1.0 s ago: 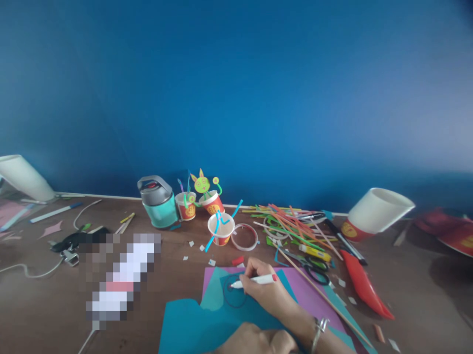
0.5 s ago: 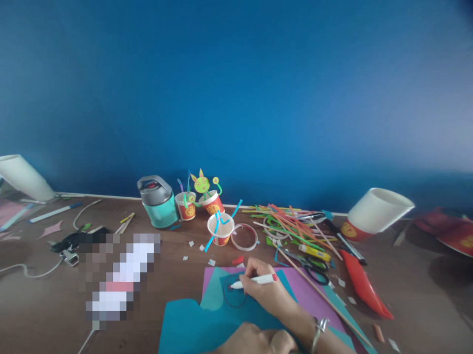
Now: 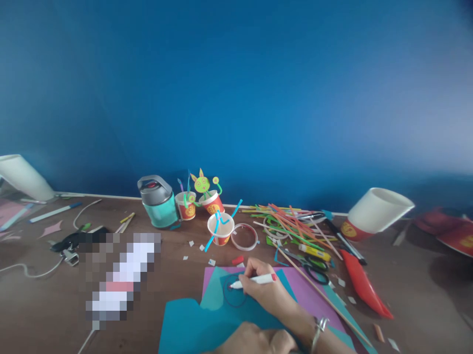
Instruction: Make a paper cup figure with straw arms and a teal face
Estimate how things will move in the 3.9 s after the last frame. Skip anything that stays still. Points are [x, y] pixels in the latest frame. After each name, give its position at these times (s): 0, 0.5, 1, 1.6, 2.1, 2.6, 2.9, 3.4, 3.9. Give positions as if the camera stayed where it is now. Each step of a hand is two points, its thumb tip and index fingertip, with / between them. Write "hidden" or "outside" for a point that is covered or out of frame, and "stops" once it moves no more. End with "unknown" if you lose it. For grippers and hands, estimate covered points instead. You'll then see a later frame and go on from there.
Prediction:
white marker with red end: [253, 281] [255, 280] [262, 275] stops
right hand: [242, 277]/[249, 283] [244, 274]/[251, 281] [250, 270]/[258, 278] stops

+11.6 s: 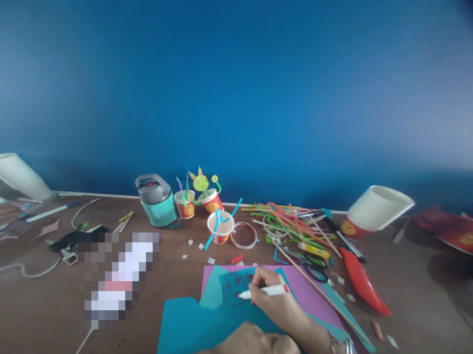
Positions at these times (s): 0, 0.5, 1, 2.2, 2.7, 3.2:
white marker with red end: [264, 291] [264, 291] [263, 291] [265, 286] [269, 282] [284, 262]
left hand: outside outside outside outside outside/[287, 351] [270, 296]/[261, 286]
right hand: [251, 286]/[257, 293] [251, 286]/[257, 293] [250, 286]/[256, 292] [251, 282]/[256, 290] [255, 275]/[262, 284] [274, 249]/[276, 263]

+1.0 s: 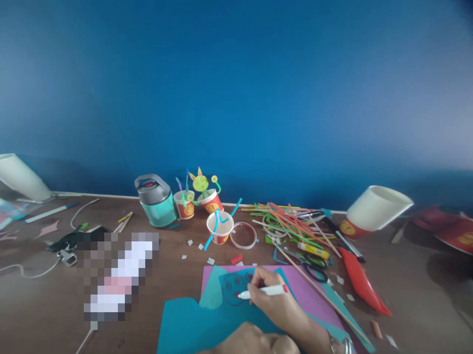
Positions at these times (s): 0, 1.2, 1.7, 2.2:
white marker with red end: [263, 291] [265, 286] [269, 282] [284, 262]
left hand: outside outside outside/[287, 351] [269, 296]/[261, 286]
right hand: [250, 286]/[256, 293] [251, 283]/[256, 290] [254, 275]/[262, 284] [273, 249]/[276, 264]

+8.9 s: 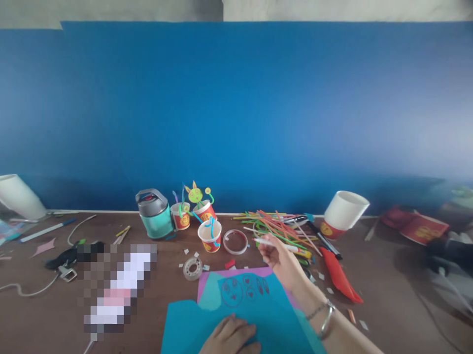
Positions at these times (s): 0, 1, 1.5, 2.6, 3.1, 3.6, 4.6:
white marker with red end: [278, 246] [277, 270] [283, 277] [284, 279] [257, 247] [252, 236] [252, 236]
red marker cap: [230, 264] [230, 264] [243, 273] [258, 288] [242, 241] [235, 235] [235, 235]
teal paper sheet with drawings: [236, 315] [236, 315] [236, 315] [236, 315] [236, 315] [236, 315] [236, 336]
right hand: [266, 235]/[264, 240] [265, 257]/[262, 267] [270, 258]/[270, 275] [266, 258]/[269, 279] [254, 239]/[252, 234] [308, 271]/[287, 255] [335, 288]/[302, 276]

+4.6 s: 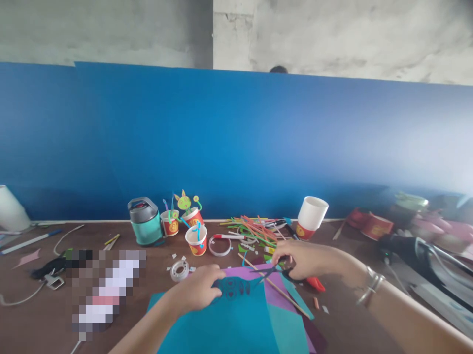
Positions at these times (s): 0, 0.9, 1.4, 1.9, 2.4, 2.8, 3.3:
black-handled scissors: [273, 269] [272, 293] [274, 301] [274, 297] [280, 295] stops
teal paper sheet with drawings: [216, 323] [223, 332] [223, 334] [225, 337] [232, 336] [233, 339] [234, 340]
left hand: [218, 296]/[225, 284] [224, 295]/[233, 295] [224, 299]/[230, 299] [220, 301]/[223, 301] [221, 302]/[228, 293] [221, 306]/[227, 305] [226, 305]/[227, 303]
right hand: [298, 275]/[274, 269] [287, 292]/[269, 299] [289, 299]/[272, 304] [295, 304]/[272, 303] [296, 306]/[274, 303] [294, 302]/[277, 307] [293, 303]/[276, 310]

